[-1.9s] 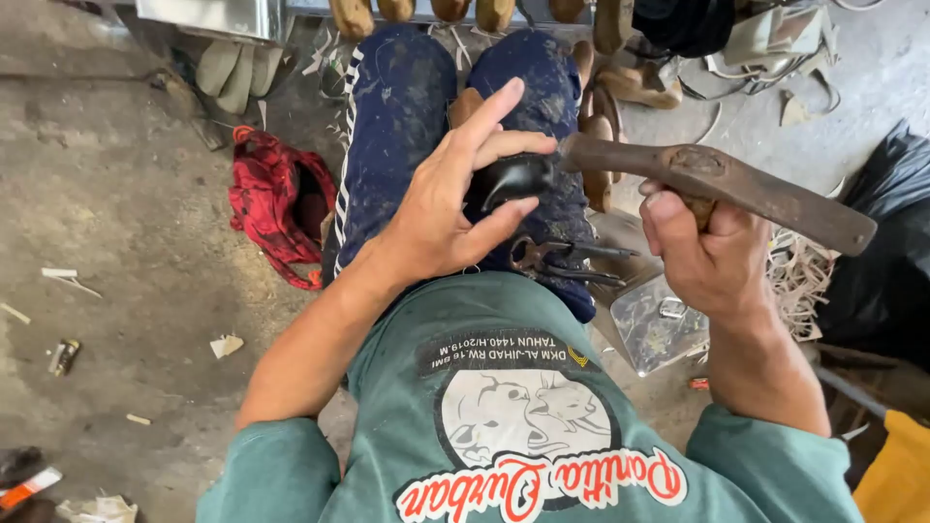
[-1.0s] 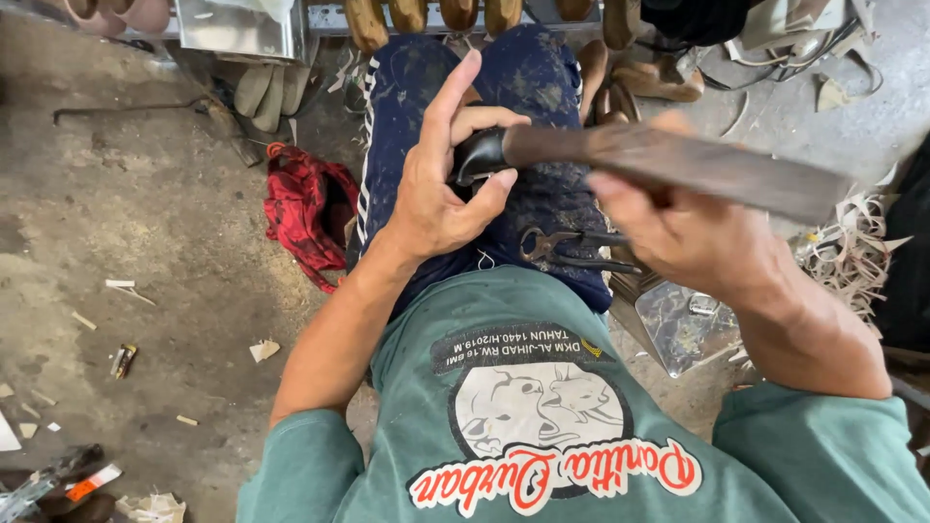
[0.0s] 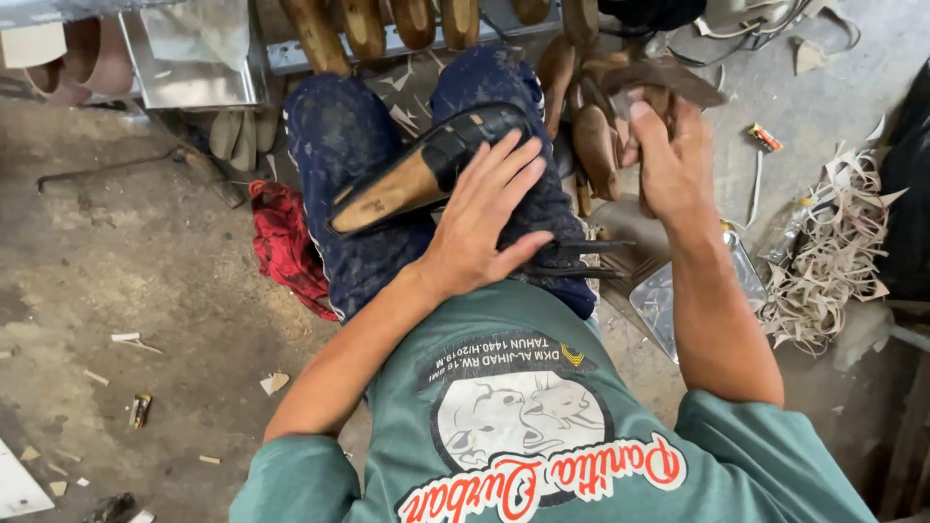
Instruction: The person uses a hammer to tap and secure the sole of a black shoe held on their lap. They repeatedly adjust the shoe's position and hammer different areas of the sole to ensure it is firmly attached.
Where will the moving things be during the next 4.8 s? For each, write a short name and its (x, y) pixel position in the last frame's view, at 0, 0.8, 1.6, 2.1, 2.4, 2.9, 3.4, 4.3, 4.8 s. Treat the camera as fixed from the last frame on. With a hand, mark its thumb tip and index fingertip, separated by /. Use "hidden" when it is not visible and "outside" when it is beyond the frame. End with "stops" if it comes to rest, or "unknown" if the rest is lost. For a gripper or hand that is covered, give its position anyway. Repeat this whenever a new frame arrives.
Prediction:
black shoe on wooden last: (429, 167) (405, 160) (419, 146) (439, 159) (442, 160) (494, 140) (506, 136) (495, 145) (492, 131)
metal lasting pincers: (567, 259) (567, 259) (616, 240) (578, 205) (585, 186) (553, 163) (584, 131) (577, 215) (554, 154)
left hand: (552, 243)/(539, 175) (350, 147)/(391, 89) (354, 123)/(423, 95) (388, 150)/(452, 133) (424, 177)/(391, 145) (477, 139)/(486, 92) (524, 153)/(510, 91) (508, 170)/(498, 98) (481, 147)/(498, 95)
right hand: (642, 98)/(632, 110) (557, 23)/outside (653, 229)/(583, 239) (578, 206)/(554, 219) (574, 198)/(562, 211) (587, 189)/(568, 192) (637, 168)/(660, 187) (612, 235)/(606, 213) (578, 181)/(543, 198)

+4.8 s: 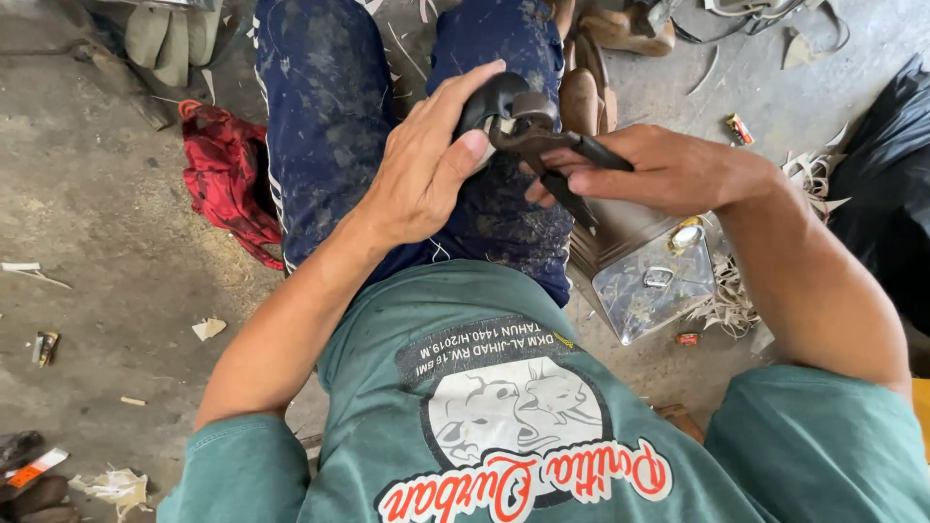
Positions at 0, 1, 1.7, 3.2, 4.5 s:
black shoe on wooden last: (487, 113) (466, 124) (497, 160) (458, 98) (449, 120)
metal lasting pincers: (559, 157) (538, 168) (611, 225) (518, 151) (607, 192)
left hand: (474, 135)/(497, 67) (486, 145)/(462, 58) (512, 177)/(517, 119) (469, 121)/(471, 44) (438, 108)/(457, 61)
right hand: (575, 183)/(531, 191) (542, 199)/(545, 216) (609, 255)/(624, 292) (516, 179)/(511, 181) (634, 229)/(587, 184)

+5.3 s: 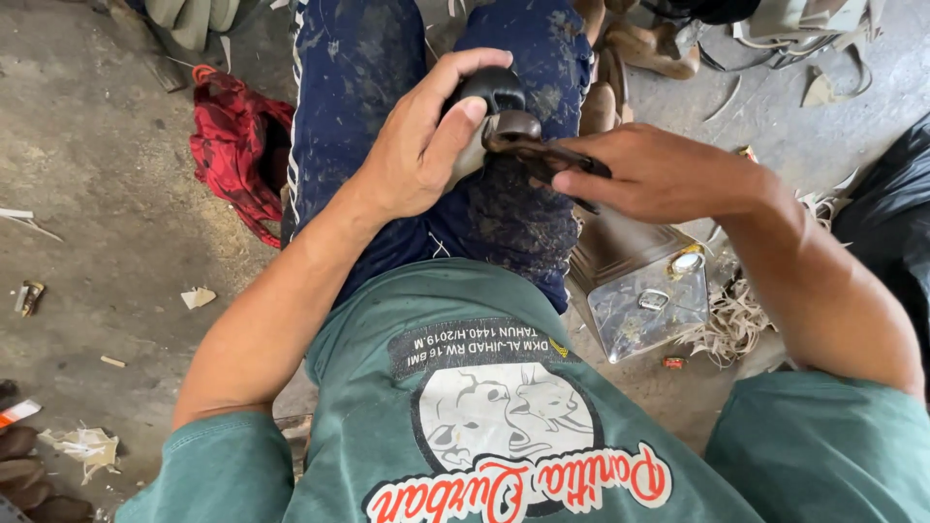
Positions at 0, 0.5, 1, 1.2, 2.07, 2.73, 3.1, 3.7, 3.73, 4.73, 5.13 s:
black shoe on wooden last: (482, 113) (486, 108) (476, 112) (491, 115) (466, 138) (467, 123) (472, 142) (464, 137) (464, 136) (463, 135) (429, 101)
cobbler's hammer: hidden hidden hidden hidden hidden hidden hidden hidden hidden (596, 67) (572, 85)
metal lasting pincers: (541, 154) (569, 156) (583, 150) (595, 157) (568, 186) (534, 181) (525, 191) (520, 245) stops
left hand: (474, 104)/(505, 61) (482, 117)/(511, 72) (468, 122)/(500, 76) (486, 132)/(511, 84) (464, 140)/(495, 100) (467, 130)/(497, 98) (482, 148)/(504, 115) (494, 145)/(458, 62) (495, 144)/(458, 61) (504, 131)/(443, 49) (438, 58)/outside
right hand: (556, 185)/(548, 179) (593, 179)/(577, 154) (584, 169)/(593, 150) (611, 176)/(606, 146) (557, 207)/(583, 198) (530, 207)/(544, 196) (512, 214)/(508, 227) unknown

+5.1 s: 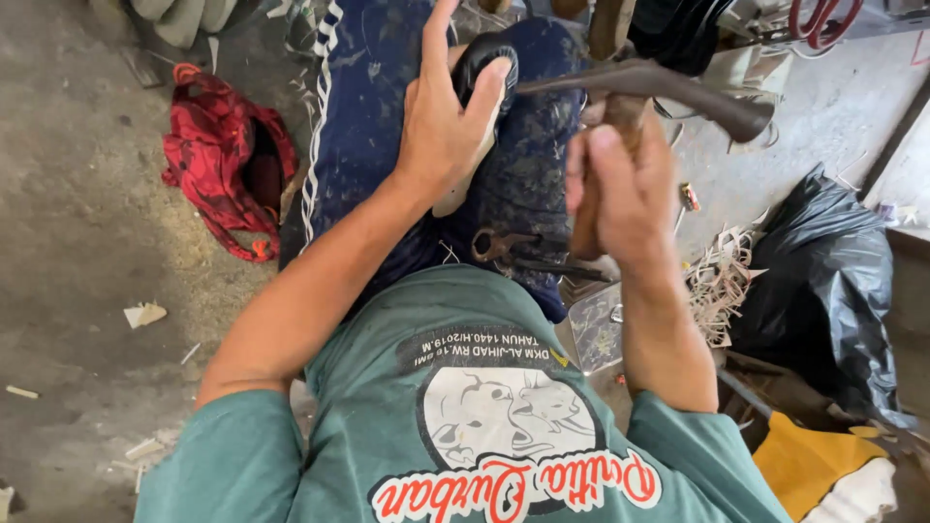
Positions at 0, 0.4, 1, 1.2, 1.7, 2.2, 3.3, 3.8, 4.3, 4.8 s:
black shoe on wooden last: (480, 102) (479, 102) (473, 97) (475, 99) (491, 118) (459, 135) (459, 142) (453, 145) (510, 210) (515, 135)
cobbler's hammer: (628, 94) (569, 103) (598, 101) (590, 102) (694, 120) (688, 172) (840, 202) (632, 136) hidden hidden
left hand: (496, 63)/outside (497, 69)/outside (492, 61)/outside (491, 66)/outside (549, 112)/(550, 47) (542, 147)/(515, 62) (542, 150)/(516, 68) (540, 158)/(517, 73) (539, 255)/(546, 179) (545, 153)/(536, 105)
right hand: (606, 124)/(595, 122) (533, 118)/(541, 100) (538, 114)/(541, 100) (537, 120)/(540, 115) (662, 135)/(645, 138) (651, 177)/(637, 173) (787, 231)/(802, 187) (605, 148)/(607, 167) outside (575, 261)/(549, 267)

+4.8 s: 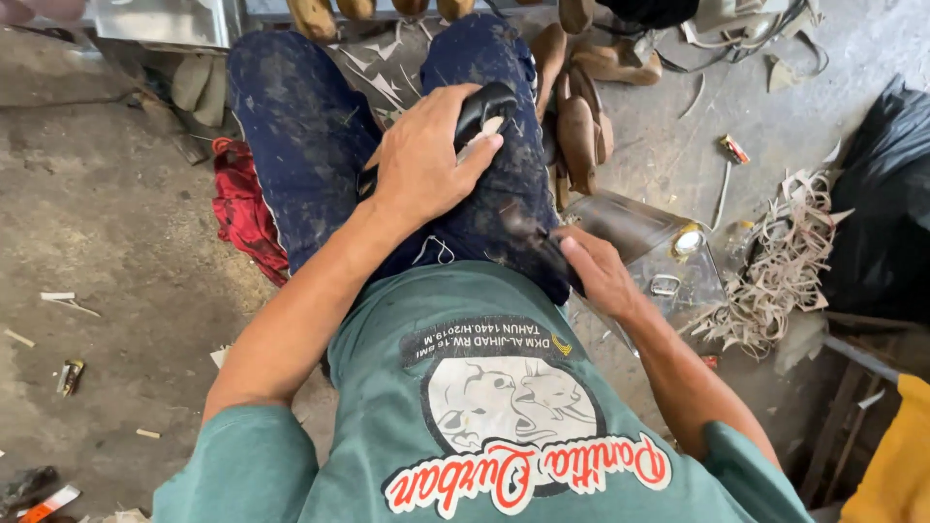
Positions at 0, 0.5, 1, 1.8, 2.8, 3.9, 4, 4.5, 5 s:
black shoe on wooden last: (465, 128) (481, 123) (476, 128) (472, 152) (467, 143) (451, 143) (454, 143) (460, 146) (462, 143)
metal lasting pincers: (541, 247) (542, 176) (555, 151) (548, 214) (559, 162) (554, 149) (556, 156) (547, 164) (560, 151)
left hand: (495, 137)/(479, 96) (474, 122)/(488, 87) (472, 134)/(483, 94) (494, 169)/(492, 102) (487, 155)/(487, 96) (477, 138)/(484, 98) (485, 139)/(488, 100) (496, 138)/(493, 104) (495, 135)/(495, 100)
right hand: (566, 239)/(547, 252) (545, 201)/(570, 211) (582, 171)/(611, 191) (560, 232)/(558, 217) (577, 172)/(555, 165) (578, 152)/(588, 132) (578, 154)/(592, 144) (555, 181)/(553, 149) (577, 161)/(577, 136)

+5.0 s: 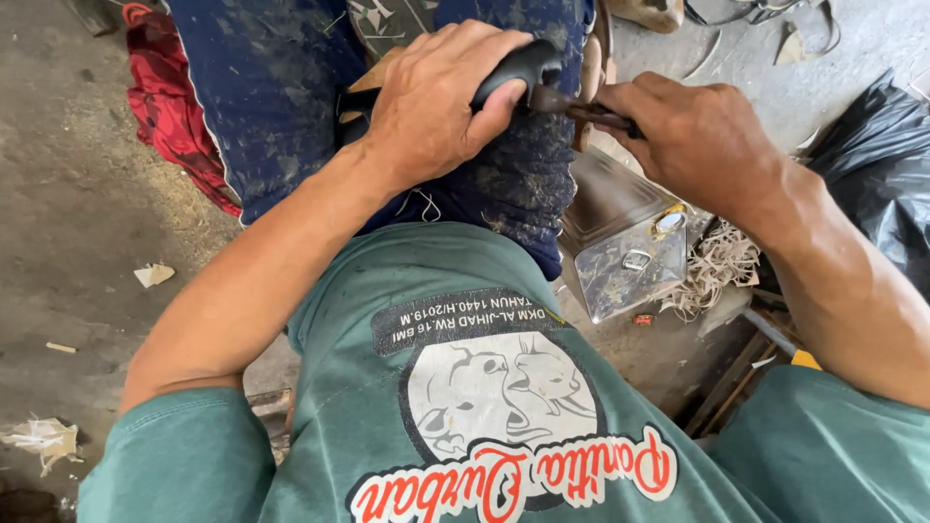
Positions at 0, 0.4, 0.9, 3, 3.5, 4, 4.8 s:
black shoe on wooden last: (472, 87) (465, 90) (488, 76) (483, 102) (440, 115) (405, 115) (428, 107)
cobbler's hammer: hidden hidden hidden hidden (689, 87) (598, 104) (627, 48)
metal lasting pincers: (581, 110) (557, 146) (560, 116) (516, 234) stops
left hand: (516, 86)/(524, 36) (523, 89)/(521, 51) (517, 74)/(518, 38) (538, 107)/(528, 61) (540, 99)/outside (535, 98)/outside (537, 91)/outside
right hand: (602, 130)/(608, 98) (577, 179)/(591, 153) (574, 141)/(575, 129) unknown

